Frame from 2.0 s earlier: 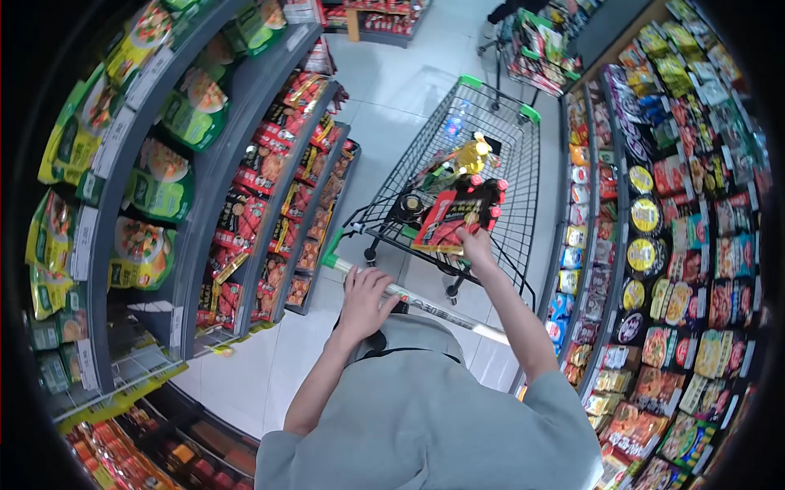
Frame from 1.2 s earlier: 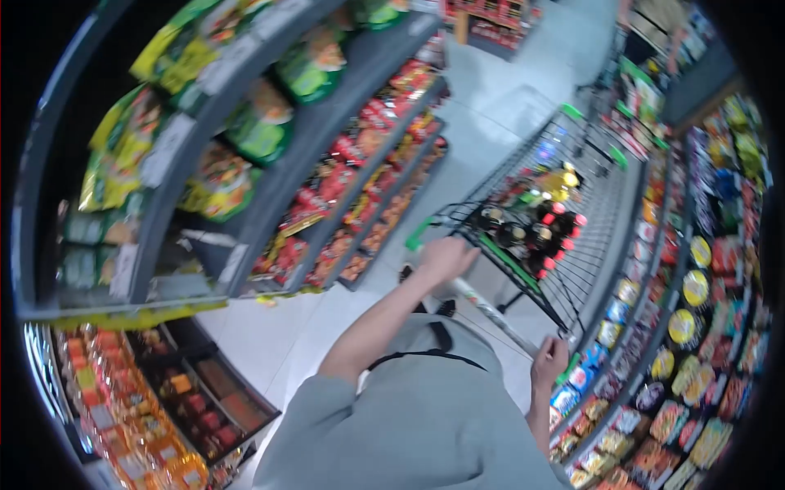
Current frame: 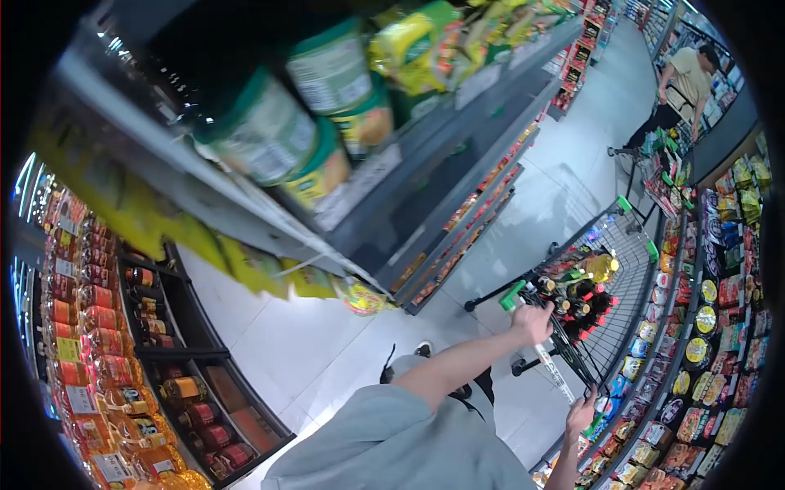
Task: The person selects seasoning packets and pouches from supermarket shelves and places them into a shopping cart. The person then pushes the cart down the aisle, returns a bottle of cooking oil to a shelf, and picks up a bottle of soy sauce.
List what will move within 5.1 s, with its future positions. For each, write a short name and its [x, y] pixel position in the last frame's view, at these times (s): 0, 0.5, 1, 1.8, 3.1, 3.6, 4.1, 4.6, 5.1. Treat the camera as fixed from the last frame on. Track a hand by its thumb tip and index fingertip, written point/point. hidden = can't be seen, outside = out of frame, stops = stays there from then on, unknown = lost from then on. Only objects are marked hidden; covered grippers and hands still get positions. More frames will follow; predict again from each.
wire shopping cart with green corners: [579, 300] [552, 334] [515, 382] [413, 424] hidden hidden hidden [226, 366] [210, 342]
left hand: [549, 326]/[547, 302] [505, 368]/[504, 340] [453, 410]/[458, 386] [346, 434]/[358, 416] unknown
right hand: [583, 398]/[596, 385] [544, 438]/[564, 422] [499, 471]/[524, 458] outside unknown

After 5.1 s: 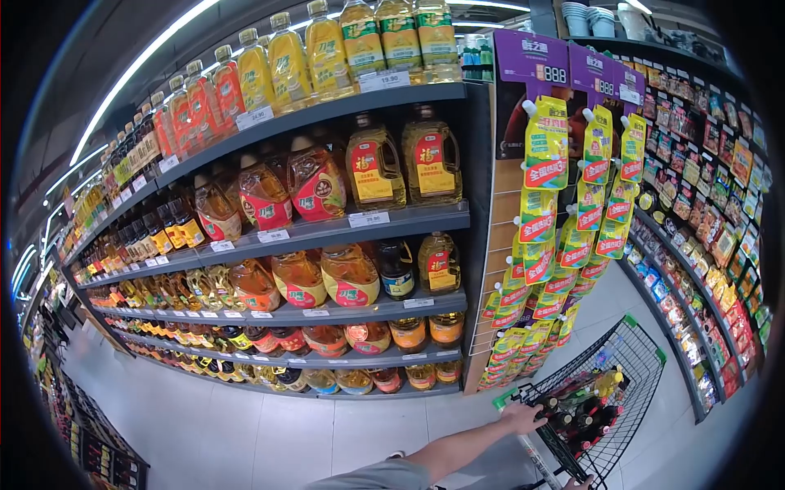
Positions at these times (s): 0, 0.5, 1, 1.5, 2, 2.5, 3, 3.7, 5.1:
wire shopping cart with green corners: [589, 402] [547, 412] [519, 420] [498, 439] [452, 472] [395, 473] [351, 470] [304, 478] [222, 443]
left hand: [545, 421]/[540, 408] [503, 432]/[506, 414] [459, 434]/[469, 421] [431, 440]/[447, 423] [392, 448]/[405, 434] [348, 453]/[363, 444] [307, 452]/[325, 444] [265, 444]/[280, 437] [207, 428]/[218, 424]
right hand: [575, 477]/[592, 478] outside outside outside outside outside outside outside [203, 480]/outside

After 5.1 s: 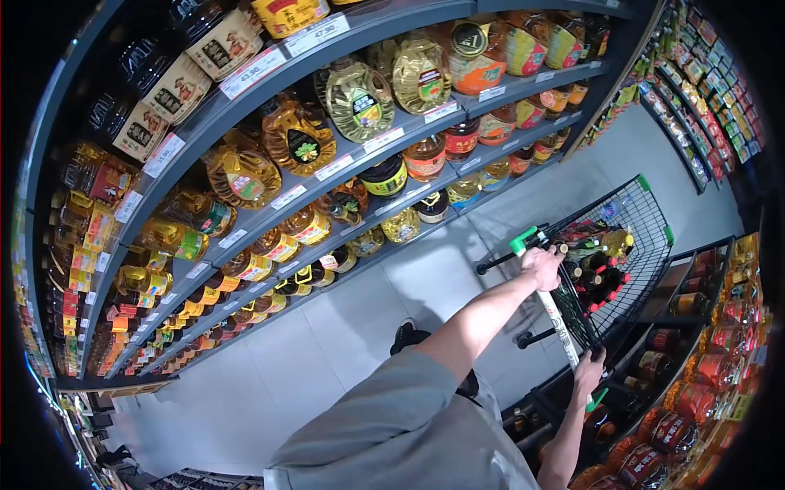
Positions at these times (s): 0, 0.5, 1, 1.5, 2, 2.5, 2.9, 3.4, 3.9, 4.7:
wire shopping cart with green corners: [594, 267] [567, 274] [537, 288] [516, 301] [488, 335] [452, 358] [430, 361] [404, 348] [392, 344] [379, 372]
left hand: [555, 280]/[557, 261] [523, 298]/[527, 276] [492, 311]/[496, 290] [464, 322]/[470, 303] [432, 330]/[443, 313] [400, 349]/[411, 331] [379, 354]/[390, 335] [359, 360]/[367, 342] [346, 359]/[351, 344] [339, 360]/[348, 344]
right hand: [590, 351]/[606, 346] [563, 370]/[579, 366] [535, 386]/[553, 383] [505, 399]/[527, 396] [474, 413]/[498, 412] [443, 428]/[469, 429] [425, 432]/[450, 432] [406, 434]/[430, 435] [398, 435]/[421, 435] [383, 435]/[412, 435]

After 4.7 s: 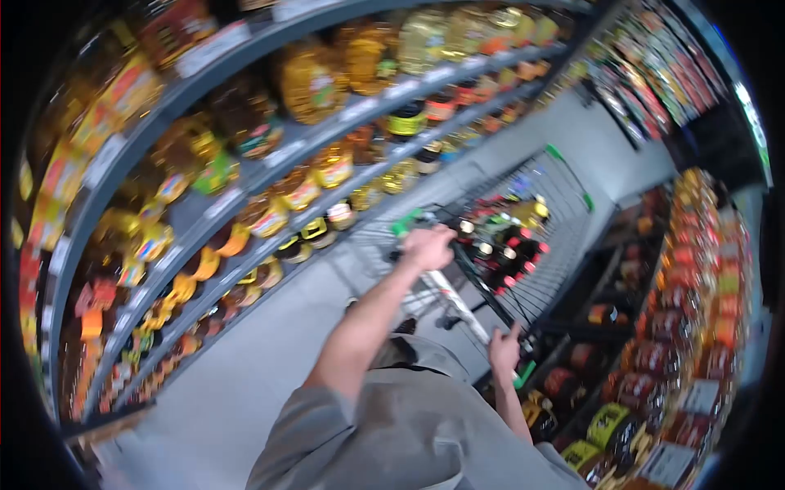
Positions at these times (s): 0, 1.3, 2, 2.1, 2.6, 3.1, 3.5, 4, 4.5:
wire shopping cart with green corners: [505, 239] [480, 254] [467, 257] [465, 257] [461, 249] [459, 251] [454, 258] stops
yellow sunflower oil bottle: [526, 214] [526, 214] [526, 214] [526, 214] [480, 240] [491, 224] [451, 236] [311, 273] [285, 241]
left hand: [448, 253]/[451, 237] [410, 281]/[413, 262] [367, 298]/[370, 278] [365, 300]/[368, 279] [358, 302]/[364, 283] [358, 300]/[362, 281] [351, 297]/[354, 268] [222, 348]/[234, 311] [195, 349]/[216, 304]
right hand: [498, 329]/[520, 320] [463, 356]/[484, 341] [433, 347]/[444, 343] [449, 308]/[462, 305] [476, 234]/[481, 237] [490, 219]/[504, 216] [457, 224]/[478, 211] [238, 246]/[254, 244] [209, 203]/[222, 198]

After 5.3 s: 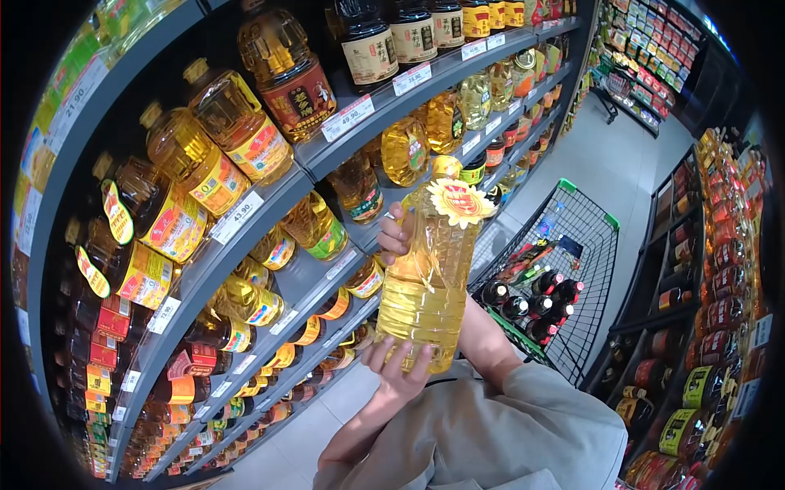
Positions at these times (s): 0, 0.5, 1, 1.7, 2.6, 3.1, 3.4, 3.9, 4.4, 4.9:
wire shopping cart with green corners: [546, 279] [546, 279] [546, 279] [546, 279] [546, 279] [546, 279] [546, 279] [546, 279] [539, 286] [533, 292]
yellow sunflower oil bottle: [429, 272] [382, 260] [356, 275] [277, 318] [270, 274] [275, 273] stops
left hand: [424, 351]/[426, 347] [405, 353]/[356, 332] [348, 363]/[354, 327] [326, 336]/[335, 321] [305, 303]/[296, 288] [305, 298]/[293, 287] [307, 295]/[296, 285] [427, 344]/[426, 338] [478, 325]/[467, 327] [467, 342]/[458, 343]
right hand: [436, 215]/[400, 215] [416, 188]/[372, 200] [377, 212]/[371, 218] [301, 323]/[286, 296] [270, 272]/[265, 253] [266, 266]/[264, 244] [267, 266]/[268, 242] [508, 325]/[509, 324] [530, 374]/[536, 390] [526, 386]/[531, 401]

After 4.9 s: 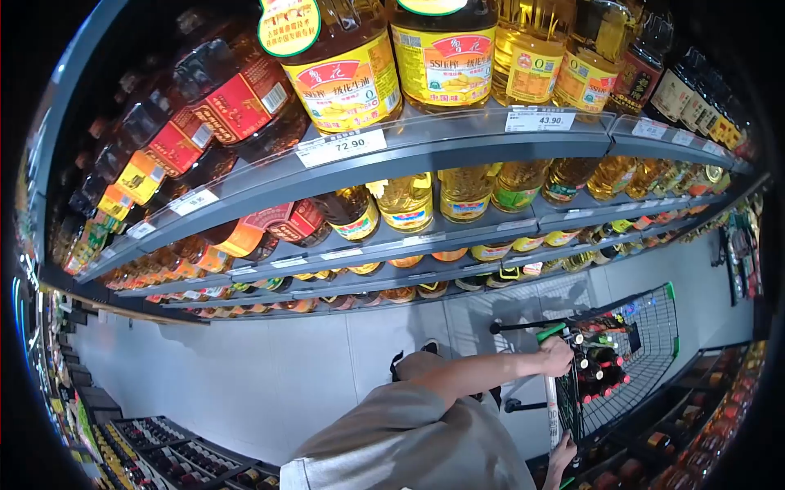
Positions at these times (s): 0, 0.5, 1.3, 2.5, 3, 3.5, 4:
wire shopping cart with green corners: [606, 355] [583, 369] [555, 391] [457, 425] [428, 443] [397, 448] [341, 452]
left hand: [566, 367]/[557, 362] [536, 377]/[525, 372] [477, 404]/[467, 392] [331, 422]/[349, 409] [306, 424]/[318, 410] [276, 423]/[290, 417] [236, 426]/[247, 420]
right hand: [568, 431]/[559, 445] [543, 442]/[534, 453] [484, 472]/[478, 477] [354, 487]/outside outside outside [255, 484]/[267, 489]

